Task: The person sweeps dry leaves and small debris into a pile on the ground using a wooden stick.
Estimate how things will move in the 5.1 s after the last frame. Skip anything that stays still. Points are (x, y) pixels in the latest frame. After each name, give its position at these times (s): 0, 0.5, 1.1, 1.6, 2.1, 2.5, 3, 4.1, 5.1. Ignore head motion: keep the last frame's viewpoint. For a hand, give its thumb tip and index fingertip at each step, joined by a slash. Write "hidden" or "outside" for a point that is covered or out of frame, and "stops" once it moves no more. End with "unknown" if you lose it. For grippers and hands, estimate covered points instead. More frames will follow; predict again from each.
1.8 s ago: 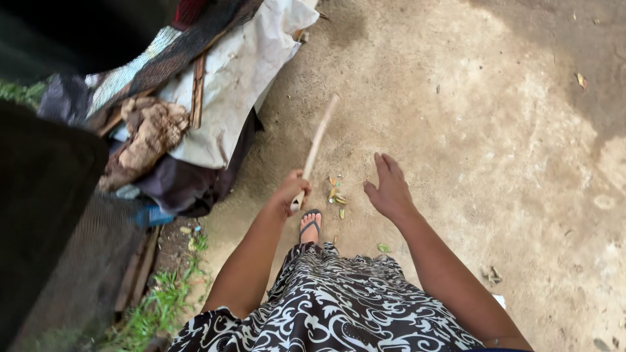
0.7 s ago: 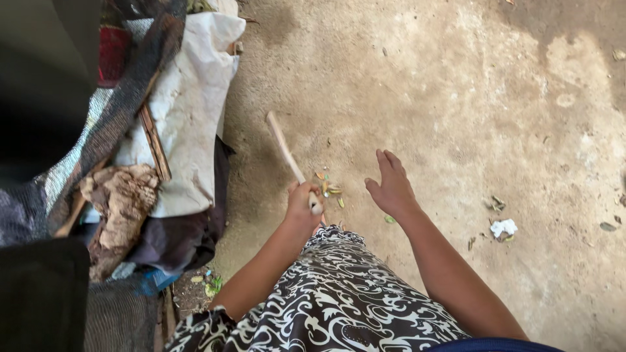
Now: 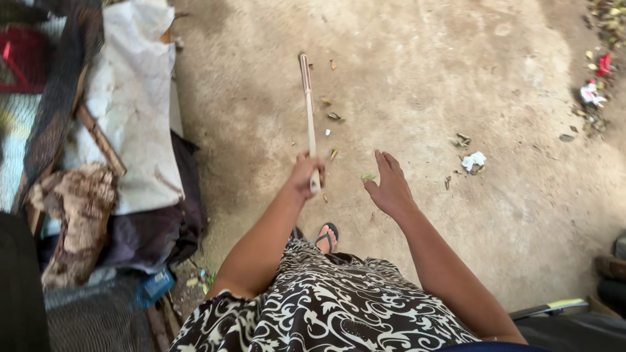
wooden broom: (310, 117) (341, 210) (302, 175) (331, 219) (330, 237) (346, 189) (351, 299) (377, 306) (432, 258)
left hand: (321, 163)/(313, 152) (312, 226)/(321, 216) (285, 179)/(286, 178) (305, 243)/(311, 227) (313, 226)/(312, 225) (337, 219)/(336, 217) (337, 282)/(336, 282) (356, 294)/(354, 290) (409, 258)/(406, 255)
right hand: (365, 181)/(380, 151) (365, 192)/(395, 175) (363, 241)/(397, 233) (371, 269)/(407, 264) (385, 299)/(420, 299) (400, 312)/(435, 311) (416, 335)/(452, 335) outside (480, 315)/(514, 317)

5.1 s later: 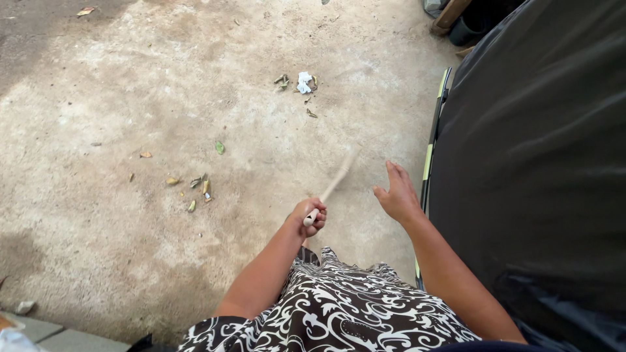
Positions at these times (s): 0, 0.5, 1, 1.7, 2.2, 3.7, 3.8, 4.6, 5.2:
wooden broom: (333, 186) (259, 123) (300, 132) (306, 97) (372, 89) (295, 19) (287, 11) (373, 4) outside
crumpled white paper: (304, 82) (304, 82) (304, 82) (304, 82) (304, 82) (293, 2) outside (196, 42) (196, 42)
left hand: (323, 206)/(320, 207) (255, 133)/(255, 134) (303, 148)/(300, 145) (306, 112)/(305, 112) (364, 103)/(360, 105) (280, 21)/(284, 21) (278, 12)/(279, 14) (358, 13)/(360, 13) outside
right hand: (375, 188)/(390, 160) (363, 152)/(378, 126) (364, 127)/(377, 102) (405, 84)/(413, 58) (419, 68)/(426, 43) outside outside outside outside

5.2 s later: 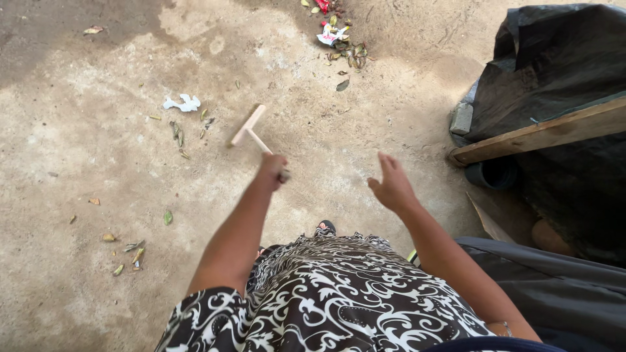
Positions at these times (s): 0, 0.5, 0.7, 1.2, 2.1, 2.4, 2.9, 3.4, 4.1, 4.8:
wooden broom: (257, 140) (348, 142) (384, 155) (428, 182) (311, 78) (400, 102) (366, 101) (409, 69) (354, 57) (300, 86)
left hand: (284, 161)/(270, 156) (350, 178)/(345, 166) (378, 182)/(375, 180) (323, 143)/(317, 126) (305, 80)/(302, 64) (311, 72)/(308, 54) (336, 60)/(331, 46) (339, 50)/(332, 36) (330, 49)/(325, 34) (293, 62)/(288, 47)
right hand: (368, 181)/(382, 154) (354, 183)/(342, 193) (375, 180)/(366, 185) (431, 197)/(428, 197) (331, 115)/(329, 119) (391, 118)/(388, 121) (357, 124)/(357, 126) (408, 93)/(407, 95) (368, 82)/(367, 85) (311, 112)/(311, 115)

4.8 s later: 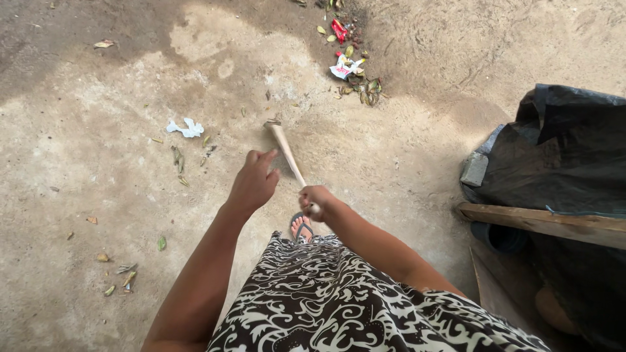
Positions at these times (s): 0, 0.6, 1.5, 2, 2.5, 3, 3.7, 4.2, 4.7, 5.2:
wooden broom: (292, 164) (420, 149) (403, 91) (425, 96) (401, 77) (366, 64) (363, 53) (290, 48) (407, 26) (340, 0)
red wrapper: (339, 30) (339, 30) (339, 30) (339, 30) (339, 30) (339, 30) (339, 30) (339, 30) (339, 30) outside
left hand: (277, 172)/(274, 152) (304, 138)/(305, 118) (372, 84)/(367, 66) (352, 80)/(346, 60) (334, 74)/(323, 61) (303, 45)/(296, 31) (268, 21)/(264, 6) (270, 10)/outside outside outside
right hand: (301, 193)/(302, 195) (404, 170)/(402, 174) (422, 118)/(423, 121) (423, 112)/(423, 114) (428, 100)/(425, 103) (370, 87)/(368, 94) (364, 71)/(365, 76) (315, 66)/(317, 70) (403, 45)/(404, 47) (362, 19)/(364, 22)

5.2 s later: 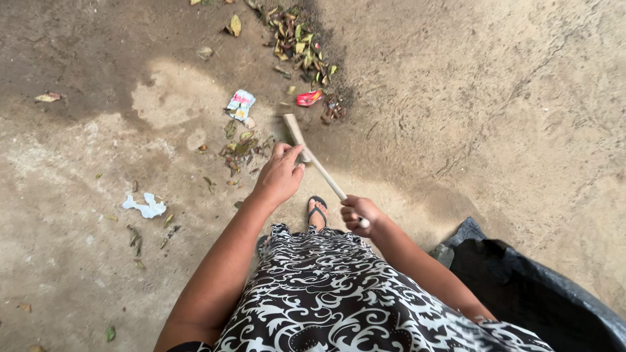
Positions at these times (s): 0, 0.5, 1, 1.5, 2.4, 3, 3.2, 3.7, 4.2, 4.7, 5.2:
wooden broom: (322, 171) (402, 131) (327, 140) (416, 117) (384, 110) (296, 113) (335, 109) (263, 149) (325, 93) (354, 78) (351, 35)
red wrapper: (309, 98) (317, 83) (286, 75) (255, 62) stops
pile of dry leaves: (298, 47) (298, 47) (298, 47) (298, 47) (298, 47) (298, 47) (298, 47) (298, 47) (298, 47) (298, 47) outside
left hand: (302, 167)/(300, 144) (310, 148)/(308, 126) (323, 136)/(318, 114) (325, 141)/(320, 119) (305, 120)/(308, 91) (255, 129)/(265, 95) (244, 131)/(253, 94) (238, 126)/(248, 90) (237, 105)/(248, 73) (272, 54)/(279, 20) (310, 17)/outside
right hand: (344, 198)/(345, 202) (403, 159)/(399, 162) (355, 171)/(352, 165) (411, 140)/(407, 141) (381, 136)/(381, 136) (319, 150)/(315, 150) (337, 141)/(335, 142) (272, 166)/(271, 170) (332, 127)/(328, 130) (347, 103)/(348, 104) (368, 72)/(365, 72)

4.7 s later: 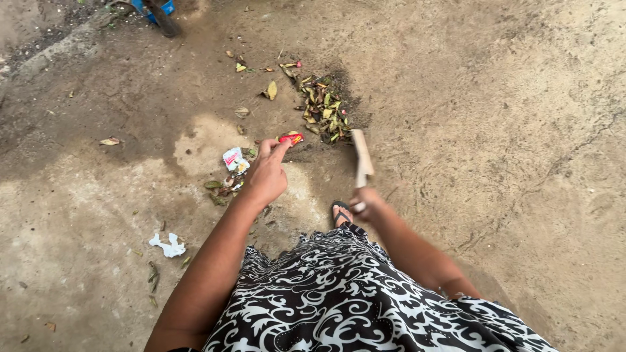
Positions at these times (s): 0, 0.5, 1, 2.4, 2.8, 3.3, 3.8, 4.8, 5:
wooden broom: (363, 170) (360, 137) (387, 134) (353, 108) (398, 97) (349, 111) (420, 74) (355, 106) (316, 131)
pile of dry leaves: (322, 106) (339, 83) (342, 72) (312, 62) (303, 63) (280, 96) (273, 104) stops
left hand: (275, 172)/(285, 142) (313, 140)/(321, 110) (314, 135)/(319, 107) (314, 119)/(317, 89) (307, 124)/(310, 95) (310, 119)/(312, 88) (294, 130)/(296, 101) (271, 128)/(270, 99) (257, 140)/(255, 110)
right hand: (353, 193)/(355, 192) (373, 171)/(371, 170) (382, 157)/(382, 159) (375, 137)/(371, 136) (390, 122)/(393, 121) (381, 137)/(375, 135) (408, 94)/(408, 96) (351, 131)/(352, 131) (315, 157)/(315, 159)

